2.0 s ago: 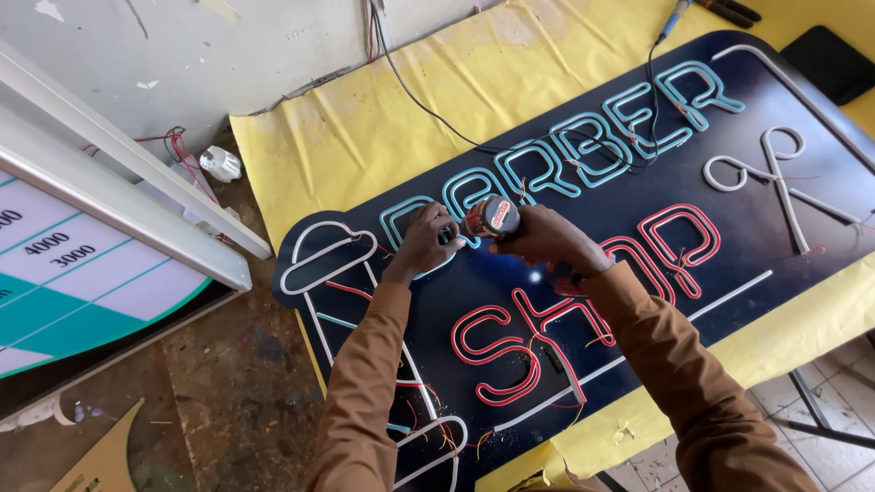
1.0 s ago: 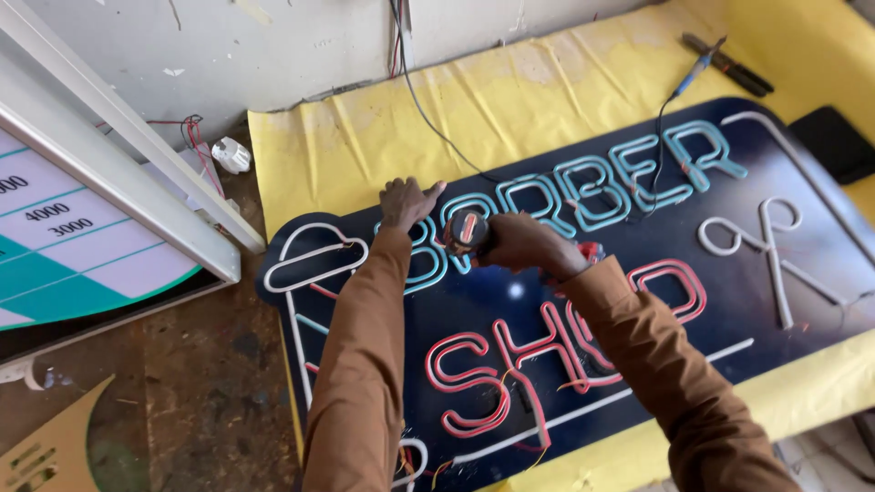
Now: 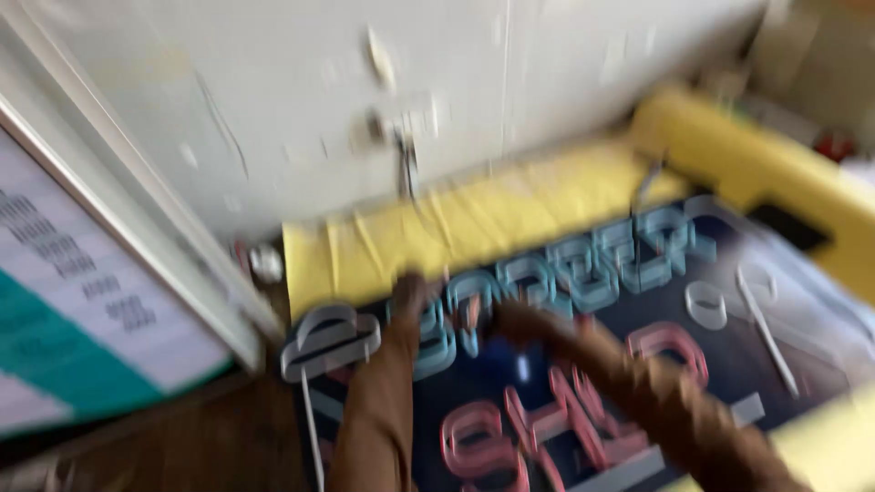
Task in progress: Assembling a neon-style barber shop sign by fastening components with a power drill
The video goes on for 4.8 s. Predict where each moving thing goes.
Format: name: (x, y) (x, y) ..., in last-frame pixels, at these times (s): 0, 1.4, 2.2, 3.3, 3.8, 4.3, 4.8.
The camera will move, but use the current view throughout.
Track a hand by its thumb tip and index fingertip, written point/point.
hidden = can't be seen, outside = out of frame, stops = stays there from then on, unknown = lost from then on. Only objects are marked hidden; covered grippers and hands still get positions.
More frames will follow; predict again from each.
red cordless power drill: (479, 317) (501, 327) (676, 405) (727, 327) (676, 347) (684, 328) (691, 309)
neon-style barber shop sign: (554, 353) (567, 380) stops
left hand: (431, 278)/(420, 287) (444, 295)/(428, 308) (472, 352)/(473, 335) (520, 348)/(518, 344) (523, 346)/(523, 344) (525, 346)/(523, 338) (514, 340)/(510, 341)
right hand: (482, 360)/(491, 361) (502, 354)/(523, 355) (637, 411)/(648, 409) (707, 350)/(707, 342) (655, 371)/(654, 356) (672, 358)/(668, 348) (688, 336)/(683, 329)

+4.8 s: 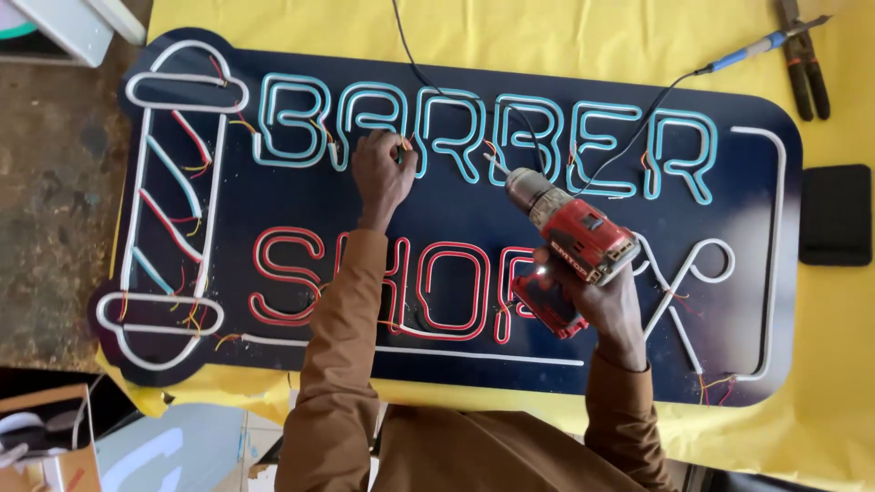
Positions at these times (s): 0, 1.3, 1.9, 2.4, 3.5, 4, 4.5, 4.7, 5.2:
red cordless power drill: (577, 235) (452, 141) (438, 137) (445, 135) (453, 137) (442, 136) (427, 134) stops
neon-style barber shop sign: (444, 219) (444, 219) (444, 219) (457, 219) (486, 149) (476, 148) (471, 160) (469, 172) (466, 172)
left hand: (410, 150)/(404, 149) (405, 153)/(409, 129) (405, 57)/(409, 50) (428, 59)/(409, 46) (427, 27)/(410, 40) (447, 37)/(403, 47) (446, 37)/(405, 43) (445, 39)/(405, 46) (444, 35)/(405, 51)
right hand: (543, 261)/(547, 250) (444, 177)/(465, 183) (427, 169)/(465, 167) (439, 167)/(461, 157) (453, 145)/(469, 139) unknown

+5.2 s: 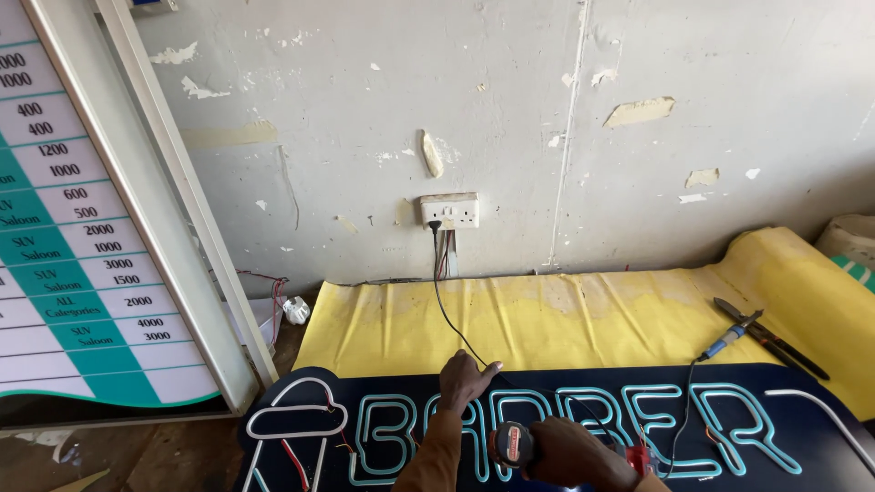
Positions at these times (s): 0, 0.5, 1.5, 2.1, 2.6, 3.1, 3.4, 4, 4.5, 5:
red cordless power drill: (513, 444) (587, 430) (641, 471) (658, 485) (664, 483) (680, 491) outside (692, 487) (624, 440) (613, 437)
neon-style barber shop sign: (554, 471) outside outside stops
left hand: (503, 362)/(474, 376) (489, 373)/(475, 386) (492, 459)/(489, 458) (491, 460)/(492, 454) (494, 454)/(490, 437) (558, 464)/(552, 461) (569, 466)/(560, 460) (567, 463)/(569, 457) (568, 476)/(575, 463) (570, 484)/(574, 457)
right hand: (528, 474)/(531, 466) outside outside outside outside outside outside outside (629, 471)/(649, 469) (614, 468)/(620, 454)

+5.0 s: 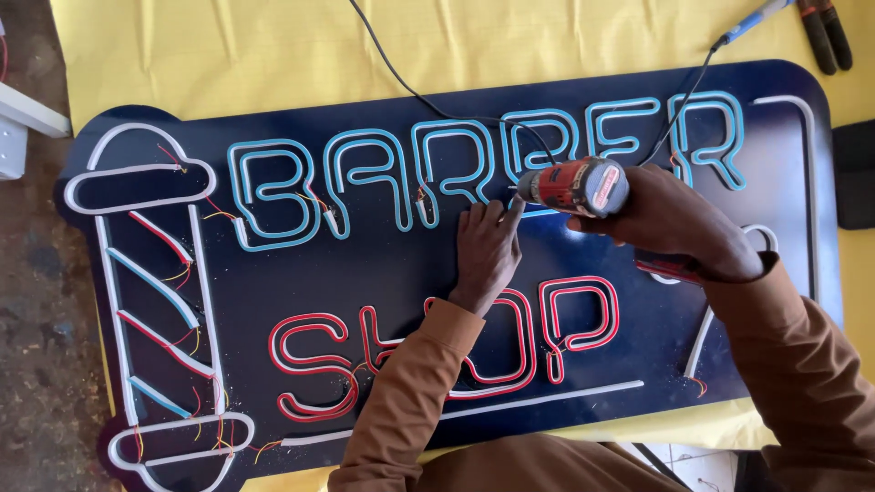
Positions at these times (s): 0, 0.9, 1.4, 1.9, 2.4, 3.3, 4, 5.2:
red cordless power drill: (580, 187) (552, 178) (534, 181) (543, 188) (549, 197) (559, 191) (563, 197) (561, 198)
neon-style barber shop sign: (469, 265) (469, 265) (469, 265) (469, 265) (469, 265) (494, 262) (486, 262) (490, 276)
left hand: (508, 222)/(519, 195) (505, 223)/(508, 197) (497, 220)/(508, 205) (471, 106)/(454, 102) (486, 117)/(477, 115) (496, 102)/(459, 86) (512, 95)/(475, 78) (531, 92)/(477, 82)
right hand: (572, 228)/(581, 205) (555, 222)/(585, 218) (542, 227)/(573, 230) (550, 235)/(578, 239) (551, 234)/(568, 224) (563, 228)/(577, 225) (558, 238)/(575, 238) (567, 233)/(583, 236)

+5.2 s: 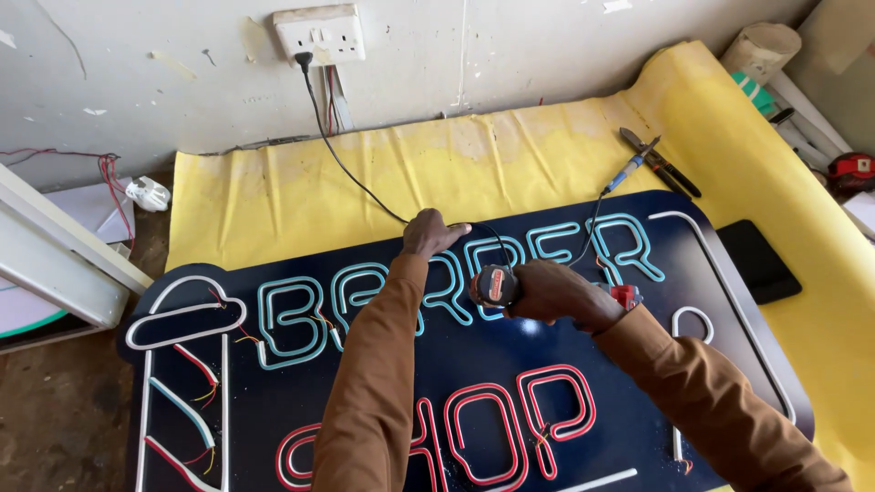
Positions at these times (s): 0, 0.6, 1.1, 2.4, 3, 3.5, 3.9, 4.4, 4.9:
red cordless power drill: (495, 286) (516, 275) (517, 276) (539, 285) (627, 312) (637, 331) (645, 332) (676, 371) (740, 413)
left hand: (471, 229)/(439, 229) (470, 225)/(440, 226) (470, 227)/(442, 226) (471, 231)/(442, 228) (460, 268)/(457, 273) (471, 294)/(469, 296) (468, 298)/(467, 298) (506, 292)/(502, 283) (552, 288)/(539, 289)
right hand: (504, 309)/(518, 312) (522, 308)/(538, 311) (517, 309)/(537, 310) (543, 320)/(564, 313) (601, 337)/(601, 333) (591, 339)/(608, 338) (599, 343)/(613, 347) (643, 382)/(652, 381) (706, 427)/(706, 414)

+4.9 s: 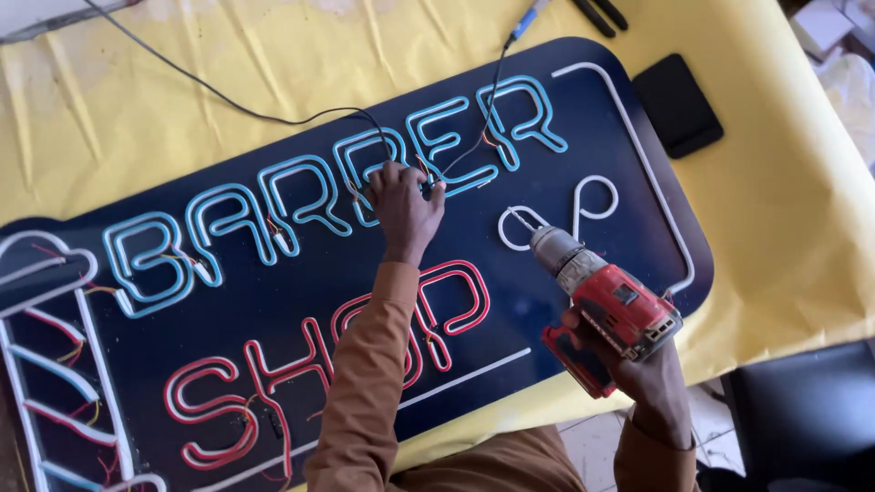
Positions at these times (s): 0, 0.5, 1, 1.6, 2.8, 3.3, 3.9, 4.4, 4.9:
red cordless power drill: (612, 303) (634, 201) (535, 135) (500, 158) (459, 128) (502, 136) (478, 147) (474, 147) (447, 149)
black soldering iron cord: (344, 109) (344, 109) (344, 109) (344, 109) (346, 85) (302, 41) (297, 51) stops
left hand: (440, 182)/(424, 186) (432, 193)/(429, 185) (430, 178)/(435, 173) (429, 192)/(433, 171) (403, 168)/(404, 168) (348, 76)/(339, 73) (428, 180)/(430, 173) (433, 195)/(430, 173) (384, 130)/(385, 116)
right hand: (576, 323)/(582, 307) (608, 248)/(603, 229) (527, 178)/(509, 136) (496, 185)/(494, 171) (471, 162)/(498, 140) (507, 175)/(487, 142) (474, 179)/(466, 155) (473, 178)/(466, 155) (456, 178)/(486, 158)

